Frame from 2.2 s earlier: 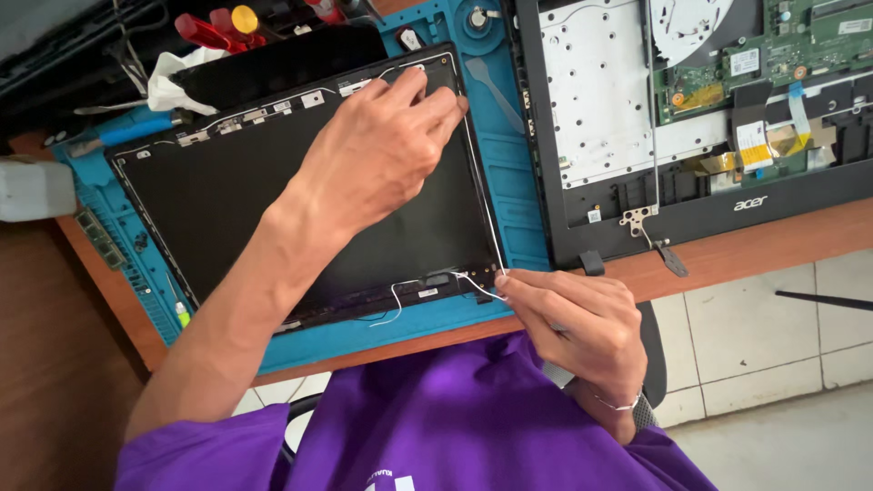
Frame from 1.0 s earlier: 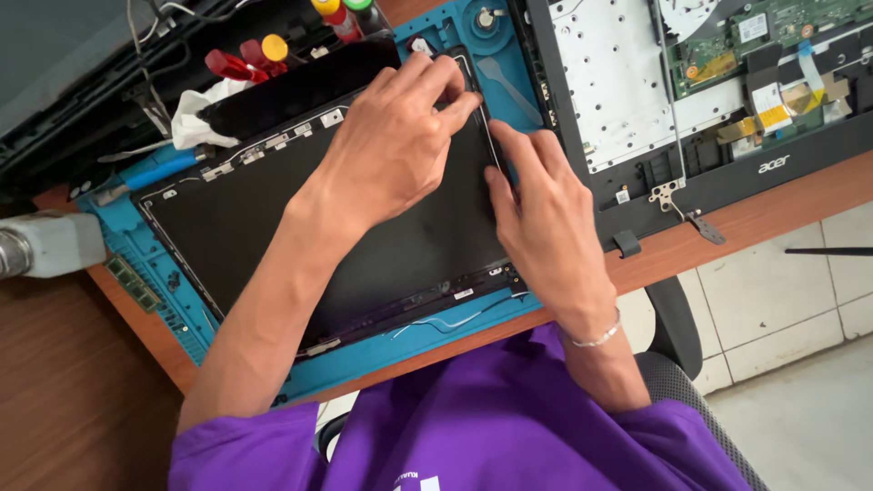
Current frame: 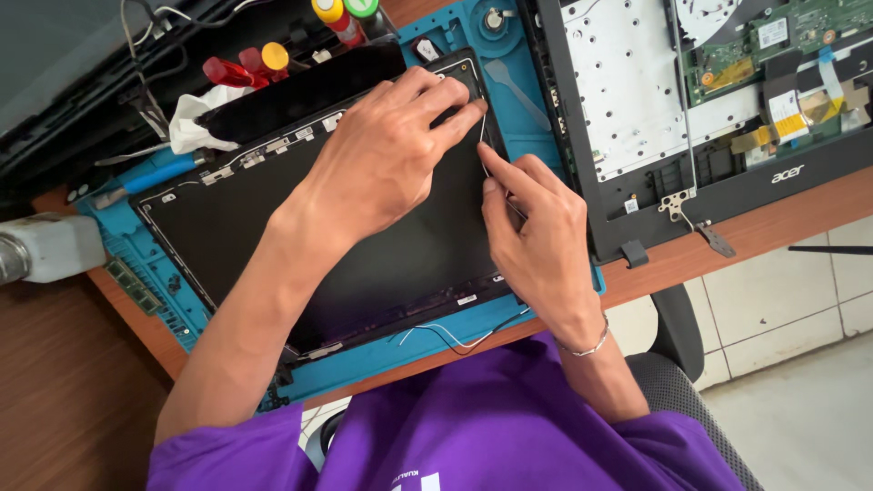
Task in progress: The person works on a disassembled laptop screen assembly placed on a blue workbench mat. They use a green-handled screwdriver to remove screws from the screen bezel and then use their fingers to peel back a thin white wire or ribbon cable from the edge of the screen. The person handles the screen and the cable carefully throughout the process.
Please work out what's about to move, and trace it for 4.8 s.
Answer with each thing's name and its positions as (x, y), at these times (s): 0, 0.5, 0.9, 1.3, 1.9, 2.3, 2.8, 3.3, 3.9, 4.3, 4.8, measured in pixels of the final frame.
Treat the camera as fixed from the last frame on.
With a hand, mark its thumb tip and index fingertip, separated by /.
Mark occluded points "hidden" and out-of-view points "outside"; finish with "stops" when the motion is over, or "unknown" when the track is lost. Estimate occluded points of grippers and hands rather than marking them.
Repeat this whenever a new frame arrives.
thin white antenna wire: (494, 180) (508, 178) (502, 179) (504, 180) (501, 180) (498, 184) (501, 186) (502, 186) (508, 191) (505, 188) (507, 182)
left hand: (432, 145)/(471, 104) (443, 142)/(466, 105) (449, 141)/(444, 124) (444, 144)/(453, 116) (450, 143)/(441, 129) (443, 145)/(459, 121) (430, 146)/(463, 116) (448, 150)/(450, 128) (419, 166)/(464, 120) (442, 145)/(456, 112) (435, 151)/(467, 115)
right hand: (490, 181)/(481, 142) (507, 182)/(496, 142) (495, 175)/(489, 140) (498, 178)/(489, 140) (497, 182)/(489, 140) (496, 196)/(493, 142) (499, 198)/(489, 129) (499, 199)/(487, 134) (513, 200)/(495, 152) (510, 201)/(495, 151) (514, 201)/(503, 151)

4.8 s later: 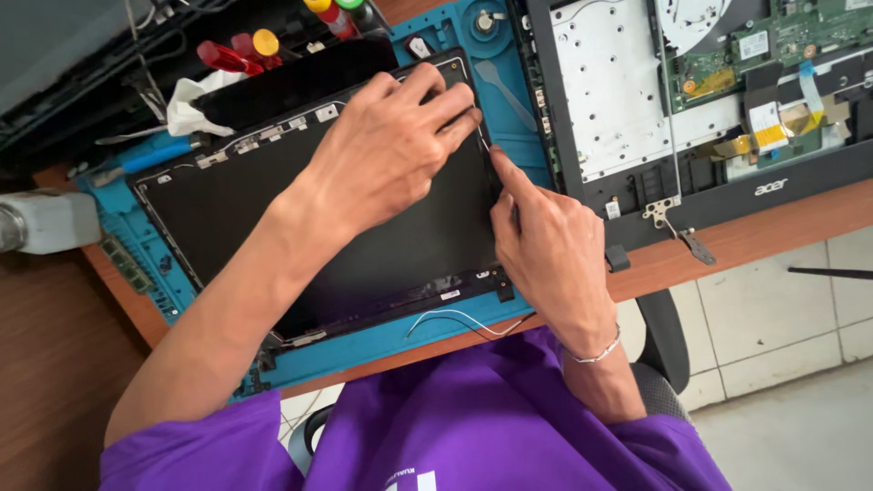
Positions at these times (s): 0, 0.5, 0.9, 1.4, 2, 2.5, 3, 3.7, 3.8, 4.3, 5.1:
thin white antenna wire: (498, 177) (496, 173) (493, 177) (498, 177) (507, 172) (502, 181) (501, 184) (503, 185) (506, 185) (505, 195) (495, 200)
left hand: (428, 145)/(461, 111) (427, 143)/(462, 92) (415, 171)/(475, 130) (431, 176)/(476, 133) (427, 181)/(481, 137) (432, 184)/(487, 137) (427, 186)/(480, 140) (433, 188)/(487, 140) (437, 191)/(486, 140) (442, 193)/(487, 150) (441, 198)/(486, 158)
right hand: (504, 196)/(495, 147) (502, 200)/(491, 150) (503, 206)/(491, 155) (506, 208)/(496, 157) (514, 207)/(505, 158) (510, 215)/(498, 163) (508, 219)/(497, 164) (509, 212)/(503, 170) (509, 219)/(511, 177) (505, 206)/(513, 188) (491, 206)/(507, 204)

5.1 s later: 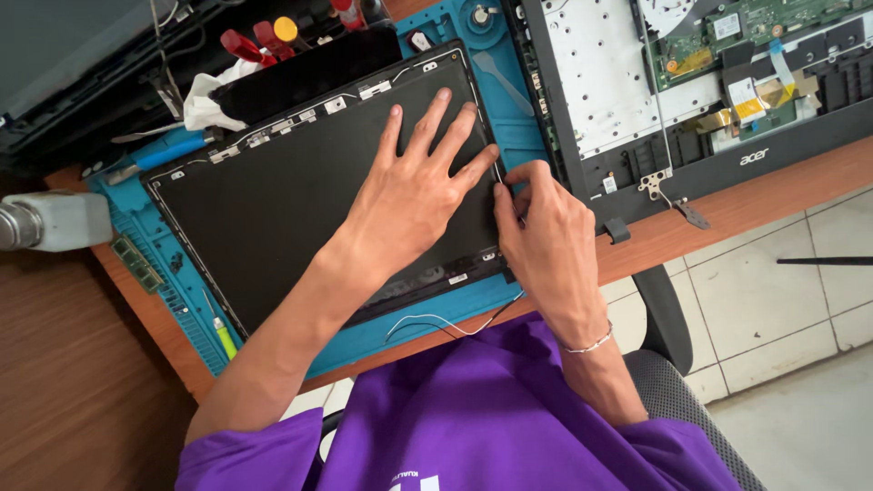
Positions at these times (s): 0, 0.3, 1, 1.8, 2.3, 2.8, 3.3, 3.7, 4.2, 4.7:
thin white antenna wire: (502, 183) (505, 197) (506, 190) (507, 187) (498, 188) (495, 193) (494, 195) (489, 198) stops
right hand: (499, 188)/(514, 185) (509, 209)/(517, 187) (516, 223)/(502, 165) (522, 227)/(508, 171) (505, 229)/(497, 178) (506, 228)/(498, 178) (504, 227)/(493, 174) stops

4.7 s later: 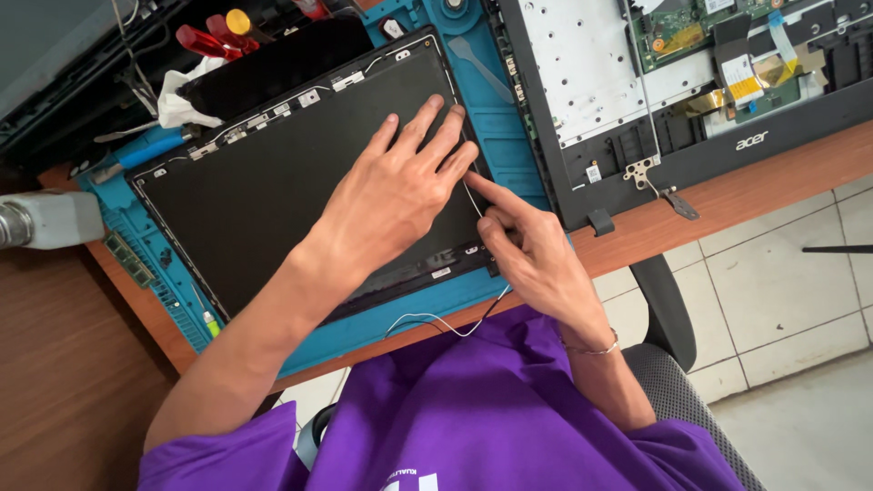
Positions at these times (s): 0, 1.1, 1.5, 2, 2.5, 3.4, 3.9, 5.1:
thin white antenna wire: (471, 195) (465, 196) (486, 192) (469, 194) (483, 195) (477, 190) (490, 184) (484, 182)
right hand: (484, 220)/(473, 171) (470, 227)/(481, 159) (491, 218)/(485, 149) (473, 230)/(476, 147) (473, 227)/(489, 144) (482, 212)/(473, 171) (491, 191)/(491, 180) (491, 196)/(476, 166)

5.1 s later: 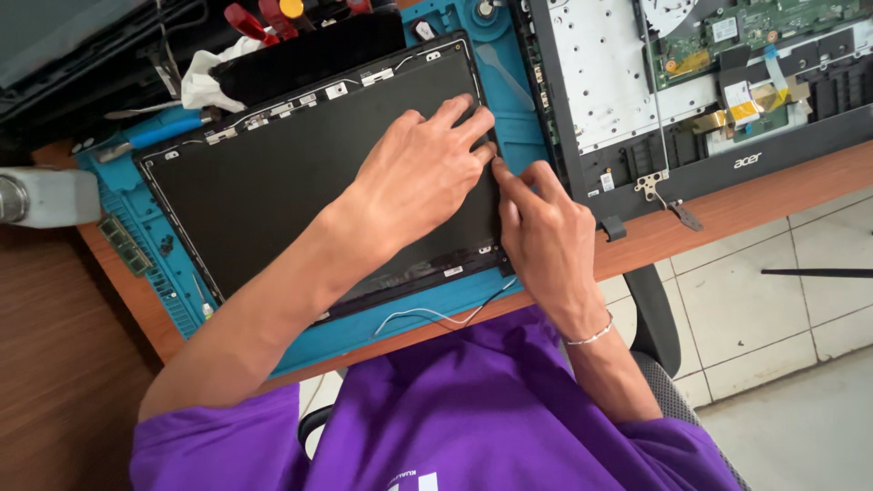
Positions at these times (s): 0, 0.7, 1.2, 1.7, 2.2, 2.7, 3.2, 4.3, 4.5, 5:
thin white antenna wire: (501, 177) (504, 178) (510, 172) (513, 172) (511, 163) stops
left hand: (464, 165)/(470, 151) (461, 173)/(485, 151) (430, 162)/(475, 127) (444, 163)/(488, 129) (465, 152)/(485, 100) (485, 138)/(489, 95) (491, 129)/(486, 73) (488, 88)/(477, 34) (485, 85)/(476, 30) (442, 85)/(464, 14)
right hand: (508, 191)/(495, 161) (512, 205)/(503, 173) (524, 205)/(514, 170) (522, 207)/(516, 172) stops

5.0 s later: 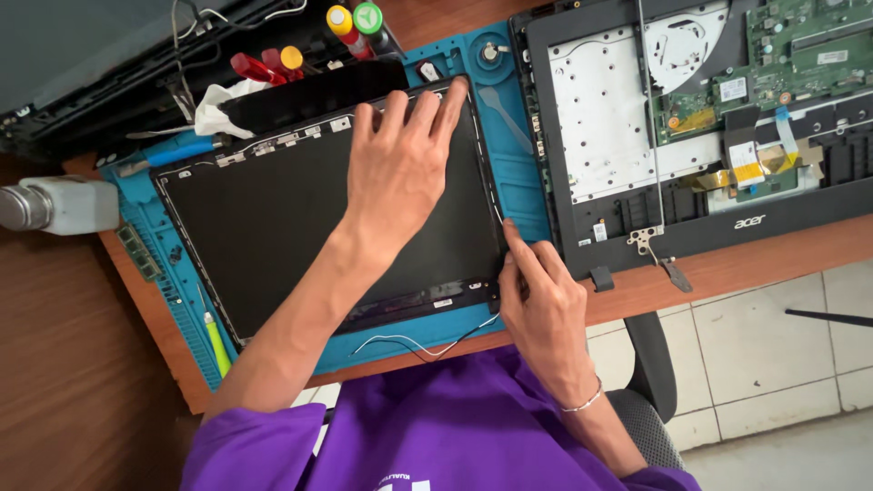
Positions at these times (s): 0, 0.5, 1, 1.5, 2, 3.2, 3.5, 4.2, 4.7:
thin white antenna wire: (498, 209) (502, 215) (502, 223) (501, 231) (498, 235) (494, 239) stops
left hand: (436, 136)/(457, 76) (430, 144)/(462, 80) (452, 234)/(489, 191) (450, 243)/(490, 209) (453, 243)/(492, 213) (444, 239)/(490, 218) (444, 235)/(492, 220) (450, 245)/(492, 232) (447, 248)/(492, 233)
right hand: (511, 258)/(508, 222) (515, 259)/(511, 225) (512, 263)/(511, 235) (511, 265)/(507, 241) (506, 267)/(500, 241) (496, 277)/(492, 249) (498, 279)/(493, 248) (505, 276)/(498, 249) (506, 281)/(501, 249)

